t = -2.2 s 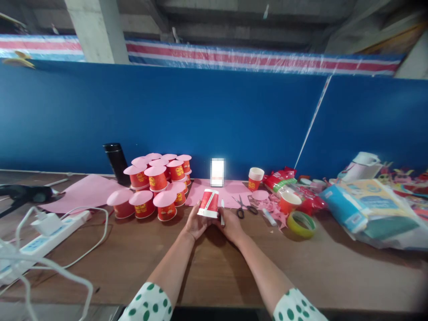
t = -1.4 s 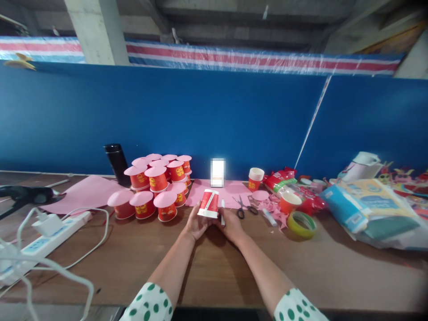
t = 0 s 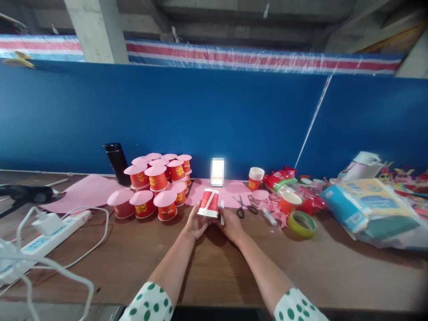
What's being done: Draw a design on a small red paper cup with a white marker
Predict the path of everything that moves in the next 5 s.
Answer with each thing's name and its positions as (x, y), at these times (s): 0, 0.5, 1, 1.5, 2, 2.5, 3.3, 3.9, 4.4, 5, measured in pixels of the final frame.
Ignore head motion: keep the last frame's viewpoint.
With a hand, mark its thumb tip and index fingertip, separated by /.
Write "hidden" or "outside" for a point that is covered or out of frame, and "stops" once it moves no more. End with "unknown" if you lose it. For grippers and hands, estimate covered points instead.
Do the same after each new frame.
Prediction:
small red paper cup: (209, 203) (210, 203) (210, 203) (210, 203) (210, 203) (210, 204) (210, 203) (210, 203) (210, 203) (213, 194)
white marker: (222, 213) (222, 213) (222, 213) (222, 213) (222, 213) (222, 213) (223, 213) (221, 213) (224, 212) (242, 198)
left hand: (201, 200)/(213, 204) (201, 200)/(213, 203) (201, 200)/(213, 203) (202, 200)/(212, 204) (202, 200)/(213, 204) (202, 200)/(213, 204) (202, 201)/(214, 203) (202, 201)/(213, 204) (202, 200)/(212, 203) (210, 195)/(213, 195)
right hand: (216, 220)/(215, 215) (216, 220)/(216, 215) (216, 220)/(215, 214) (215, 220)/(214, 215) (216, 220)/(215, 215) (216, 220)/(214, 214) (216, 220)/(216, 215) (216, 220)/(214, 213) (217, 219)/(218, 216) (239, 196)/(235, 191)

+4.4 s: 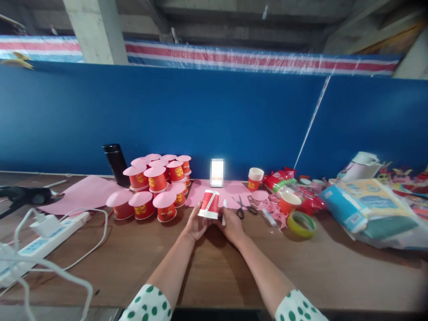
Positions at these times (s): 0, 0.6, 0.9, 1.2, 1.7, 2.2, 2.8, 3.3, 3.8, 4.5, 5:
small red paper cup: (210, 204) (213, 195) (214, 197) (212, 198) (211, 199) (213, 200) stops
white marker: (224, 213) (242, 199) (242, 203) (238, 206) (236, 208) (234, 210) (233, 210) (232, 210) (234, 209) (233, 211) (231, 212)
left hand: (202, 202)/(211, 204) (209, 196)/(213, 196) (210, 197)/(213, 197) (209, 198)/(212, 198) (208, 196)/(212, 199) (212, 197)/(215, 200) stops
right hand: (217, 220)/(218, 217) (238, 197)/(235, 192) (241, 200)/(235, 201) (237, 203)/(233, 205) (230, 205)/(229, 207) (227, 209)/(226, 211) (227, 209)/(226, 211) (226, 209)/(225, 212) (228, 208)/(227, 211) (227, 210)/(226, 213) (225, 211)/(224, 214)

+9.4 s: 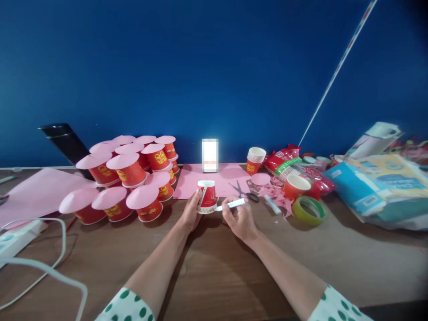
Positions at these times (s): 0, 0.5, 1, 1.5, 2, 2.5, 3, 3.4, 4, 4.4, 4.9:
white marker: (230, 205) (230, 205) (231, 205) (239, 201) (234, 207) (231, 208) stops
right hand: (225, 205)/(223, 209) (225, 204)/(223, 209) (226, 204)/(224, 209) (233, 200)/(231, 204) (227, 206)/(225, 209) (224, 208)/(223, 211) (223, 208)/(222, 211) (226, 205)/(224, 209) stops

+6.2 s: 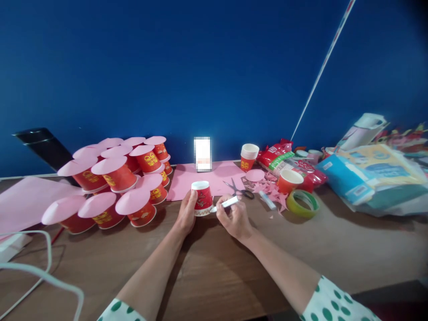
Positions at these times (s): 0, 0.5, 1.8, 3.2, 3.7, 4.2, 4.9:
small red paper cup: (202, 198) (202, 198) (201, 198) (205, 193) (205, 192) (204, 194) (197, 185)
left hand: (196, 191)/(203, 191) (200, 194)/(204, 192) (197, 192)/(202, 193) (191, 188)/(196, 188) (193, 188)/(196, 188) (191, 190)/(192, 188) (182, 188)/(192, 188)
right hand: (219, 204)/(218, 209) (221, 203)/(219, 207) (221, 203)/(219, 207) (206, 209)/(217, 183) (209, 206)/(217, 184) stops

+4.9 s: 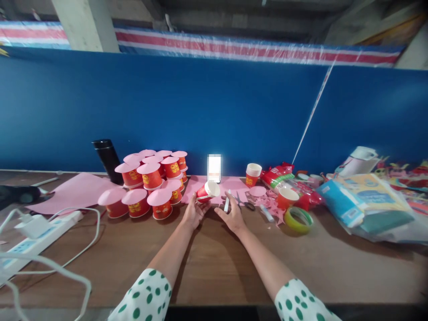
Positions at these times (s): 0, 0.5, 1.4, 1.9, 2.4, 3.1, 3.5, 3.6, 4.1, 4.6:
small red paper cup: (208, 192) (208, 192) (212, 192) (209, 193) (214, 195) (220, 197) (219, 196) (219, 196) (218, 197) (210, 196)
white marker: (227, 203) (227, 203) (232, 201) (232, 200) (231, 201) (236, 199) (235, 200) (235, 200) (235, 200) (225, 204)
left hand: (196, 192)/(204, 193) (195, 191)/(206, 197) (210, 200)/(201, 192) (212, 203)/(203, 191) (215, 205)/(208, 192) (213, 200)/(212, 197) (217, 202)/(214, 195) (218, 203)/(214, 193) (215, 205)/(208, 194) (205, 194)/(202, 191)
right hand: (217, 209)/(224, 192) (217, 208)/(224, 193) (223, 202)/(229, 192) (225, 203)/(228, 193) (223, 202)/(227, 193) (229, 198)/(233, 191) (228, 199)/(231, 191) (227, 199)/(230, 192) (229, 202)/(230, 193) (220, 210)/(220, 197)

